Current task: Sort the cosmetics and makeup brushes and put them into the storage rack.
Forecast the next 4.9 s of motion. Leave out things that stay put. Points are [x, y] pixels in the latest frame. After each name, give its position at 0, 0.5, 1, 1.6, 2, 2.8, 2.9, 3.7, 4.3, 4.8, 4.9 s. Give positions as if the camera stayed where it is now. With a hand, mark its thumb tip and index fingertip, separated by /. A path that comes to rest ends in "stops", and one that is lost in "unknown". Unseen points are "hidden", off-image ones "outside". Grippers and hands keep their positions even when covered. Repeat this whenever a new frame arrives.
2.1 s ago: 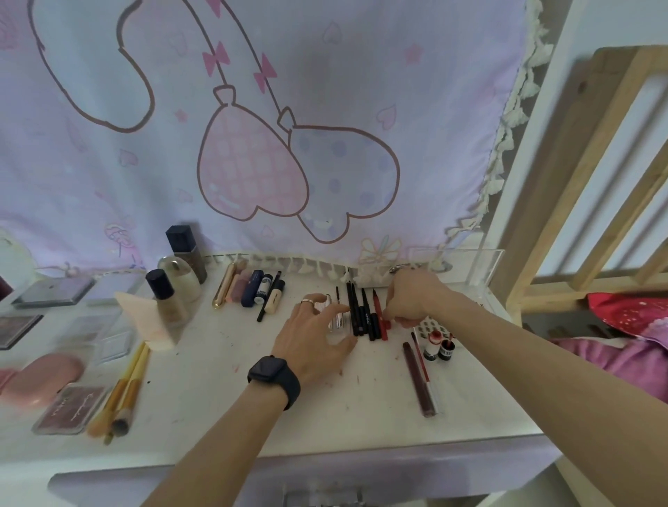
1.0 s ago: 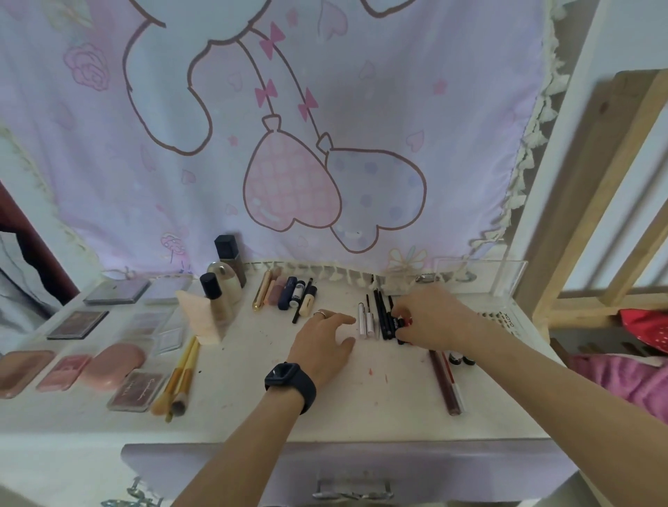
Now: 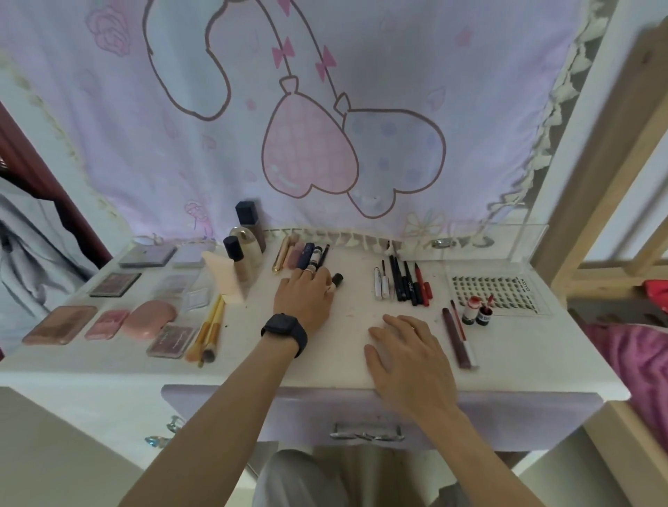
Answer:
cream lip gloss tube: [330, 289] [347, 317] [378, 336] [369, 332] [367, 328] [364, 325] [364, 327] [370, 323] [353, 305] [347, 288] [374, 286]
black lip gloss cap with wand: [337, 279] [364, 309] [389, 336] [387, 330] [389, 330] [386, 326] [386, 328] [396, 326] [410, 319] [447, 315] [481, 322]
left hand: [331, 284]/[325, 279] [345, 316]/[346, 306] [372, 317]/[370, 345] [360, 310]/[359, 346] [370, 313]/[374, 329] [368, 329]/[369, 312] [368, 329]/[368, 313] [360, 319]/[365, 309] [340, 301]/[348, 299] [346, 285]/[352, 286] [366, 281]/[380, 282]
right hand: [371, 347]/[376, 335] [379, 332]/[383, 320] [397, 316]/[400, 360] [384, 336]/[379, 319] [399, 323]/[395, 324] [390, 321]/[393, 308] [391, 321]/[387, 321] [391, 331]/[387, 319] [405, 325]/[406, 310] [443, 326]/[453, 307] [482, 332]/[481, 311]

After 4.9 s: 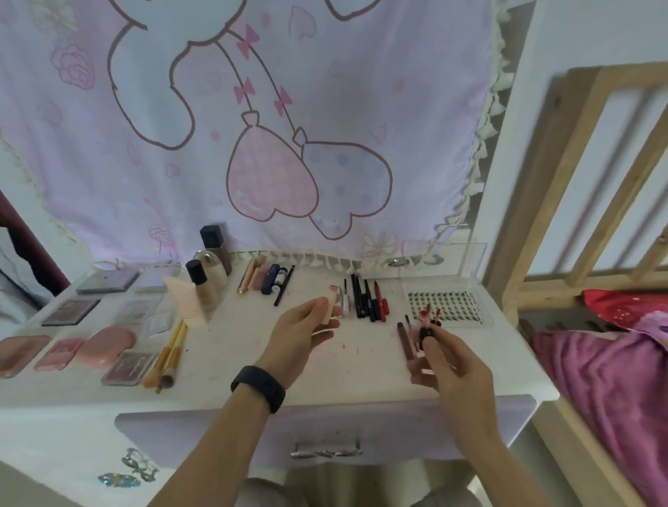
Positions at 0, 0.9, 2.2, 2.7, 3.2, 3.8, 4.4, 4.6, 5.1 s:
cream lip gloss tube: [330, 304] [428, 339] stops
black lip gloss cap with wand: [426, 333] [441, 342] stops
thin black makeup pencil: [284, 285] [284, 285] [284, 285] [286, 281] [295, 317] [333, 343] [364, 327] [407, 293] [370, 327]
small black pencil cap: [278, 300] [278, 300] [278, 300] [280, 293] [277, 326] [304, 344] [308, 345] [308, 341] [297, 327]
left hand: [323, 300]/[336, 300] [434, 334]/[422, 325] [297, 331]/[294, 312] [291, 309]/[282, 303] [265, 326]/[271, 318] [295, 350]/[303, 338] [289, 354]/[294, 342] [293, 348]/[296, 339] [291, 331]/[293, 329]
right hand: [426, 343]/[425, 324] [442, 342]/[444, 337] [351, 377]/[349, 359] [326, 362]/[329, 340] [325, 362]/[331, 340] [344, 336]/[351, 363] [380, 314]/[392, 357] [439, 299]/[430, 328] [371, 340]/[369, 338]

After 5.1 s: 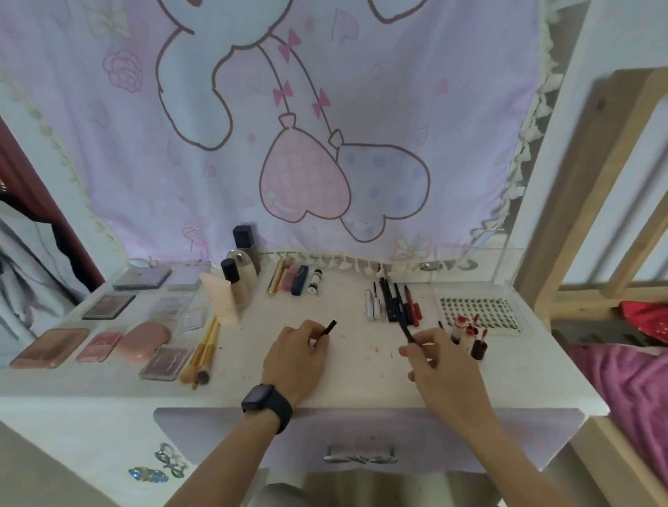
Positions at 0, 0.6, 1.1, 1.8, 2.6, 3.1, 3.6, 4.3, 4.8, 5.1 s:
thin black makeup pencil: [406, 330] [349, 297] [352, 301] [362, 297] stops
small black pencil cap: [329, 328] [331, 303] [347, 311] [357, 307] stops
white and black lip tint tube: [314, 285] [314, 285] [314, 285] [314, 285] [314, 285] [323, 301] [340, 337] [346, 353] [363, 361] [355, 348]
black and white lip tint cap with wand: [317, 274] [317, 274] [317, 274] [317, 274] [317, 274] [326, 296] [358, 329] [368, 354] [370, 357] [379, 348]
left hand: [324, 332]/[325, 330] [337, 301]/[327, 301] [355, 317]/[351, 300] [362, 312]/[361, 307] [349, 296]/[346, 291] [323, 298]/[314, 300] [347, 336]/[350, 326] [360, 344]/[360, 350] [353, 333]/[356, 370] [360, 346]/[364, 340]
right hand: [409, 344]/[407, 342] [347, 299]/[358, 314] [387, 363]/[389, 351] [387, 364]/[387, 360] [380, 370]/[382, 362] [381, 365]/[381, 359] [381, 359]/[384, 348] [371, 339]/[372, 373] [375, 347]/[378, 371] [381, 347]/[372, 345]

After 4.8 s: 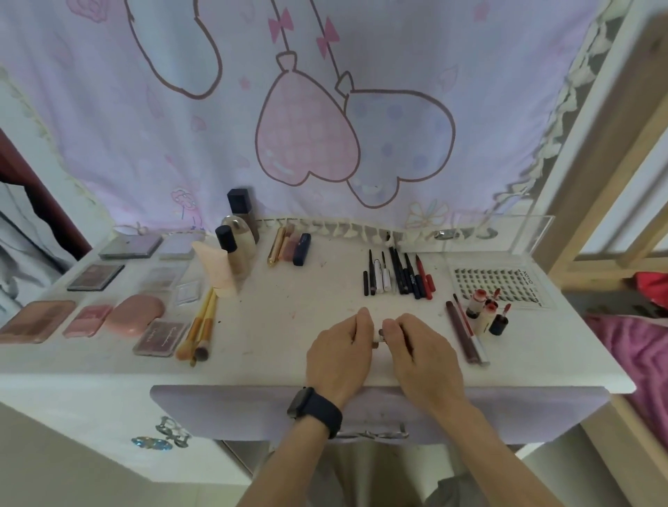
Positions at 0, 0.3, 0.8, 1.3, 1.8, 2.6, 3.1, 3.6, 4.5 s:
white and black lip tint tube: [376, 338] [367, 325] [368, 323] [370, 325] [370, 325] [375, 324] [370, 325] [350, 302] [484, 324]
black and white lip tint cap with wand: [382, 333] [393, 325] [394, 322] [393, 327] [394, 326] [404, 324] [400, 326] [417, 318] [557, 361]
left hand: [365, 308]/[367, 346] [373, 322]/[377, 315] [371, 321]/[378, 314] [371, 320]/[379, 314] [370, 321]/[378, 316] [363, 316]/[373, 320] [357, 311]/[370, 323] [336, 302]/[349, 300] [490, 331]/[481, 326]
right hand: [390, 324]/[392, 348] [396, 323]/[386, 321] [396, 326]/[394, 304] [397, 320]/[392, 307] [402, 317]/[393, 321] [399, 328]/[394, 318] [394, 327]/[389, 321] [413, 323]/[417, 311] [550, 365]/[555, 353]

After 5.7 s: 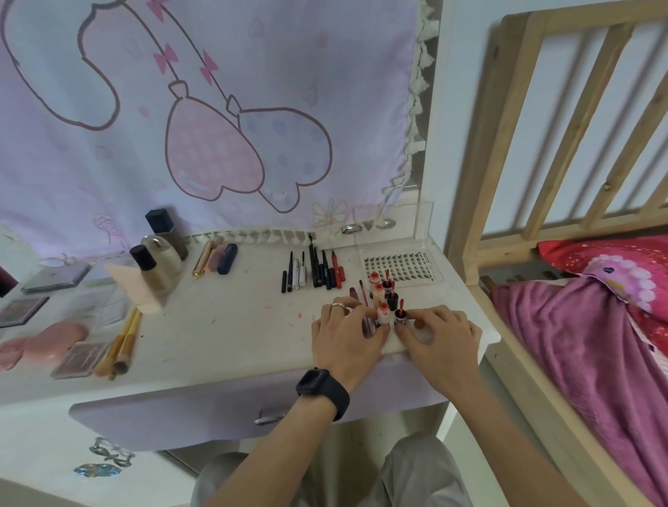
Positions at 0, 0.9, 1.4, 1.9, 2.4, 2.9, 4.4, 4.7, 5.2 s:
navy lipstick: [224, 267] [224, 267] [224, 267] [224, 267] [226, 282] [261, 307] [236, 293] [245, 281] [380, 244]
navy lipstick cap: [231, 251] [231, 251] [231, 251] [231, 251] [231, 270] [287, 295] [291, 301] [302, 316] [443, 286]
left hand: [387, 320]/[375, 313] [355, 315]/[351, 300] [242, 319]/[241, 303] [242, 277]/[233, 255] [221, 284]/[214, 254] [252, 307]/[261, 294] [228, 295]/[241, 291] [240, 279]/[245, 278] [384, 241]/[376, 237]
right hand: [398, 321]/[403, 316] [411, 346]/[411, 327] [282, 338]/[282, 321] [275, 327]/[282, 312] [274, 326]/[281, 309] [271, 311]/[292, 273] [281, 309]/[281, 288] [295, 316]/[301, 306] [440, 287]/[444, 275]

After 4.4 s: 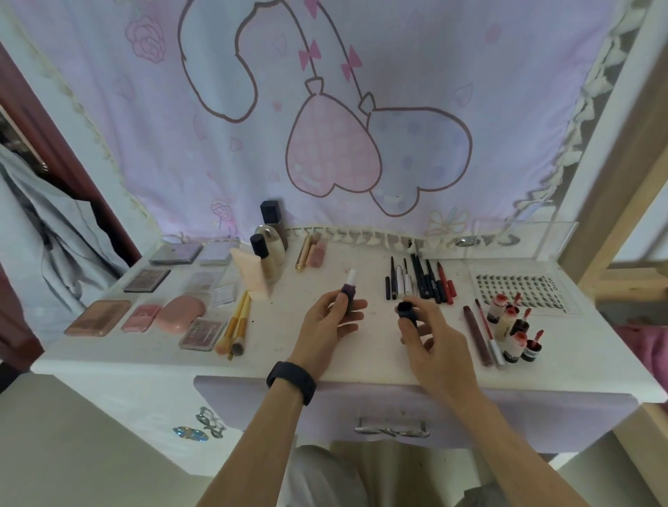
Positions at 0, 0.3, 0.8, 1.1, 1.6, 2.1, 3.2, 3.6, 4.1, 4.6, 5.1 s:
navy lipstick: [348, 294] [364, 285] [532, 266] [552, 285] [535, 309] stops
navy lipstick cap: [407, 312] [434, 333] [613, 326] [593, 322] [559, 318] [551, 312] stops
small pink lip gloss tube: [317, 255] [317, 255] [317, 255] [317, 255] [317, 255] [317, 255] [317, 255] [317, 255] [317, 255] [338, 281] [387, 312]
left hand: [344, 295]/[354, 293] [365, 282]/[366, 282] [542, 264]/[528, 257] [559, 286]/[542, 279] [528, 302]/[523, 292] [535, 306]/[525, 297] [458, 258]/[460, 250] [330, 314]/[332, 300] [338, 272]/[334, 252] [336, 278]/[332, 269] [381, 313]/[387, 299]
right hand: [401, 320]/[402, 298] [435, 333]/[438, 323] [609, 327]/[618, 314] [588, 324]/[599, 313] [564, 321]/[566, 305] [556, 317]/[554, 312] [552, 320]/[541, 304] [379, 328]/[375, 315] [364, 329]/[367, 317] [365, 329]/[368, 310] [401, 298]/[392, 301]

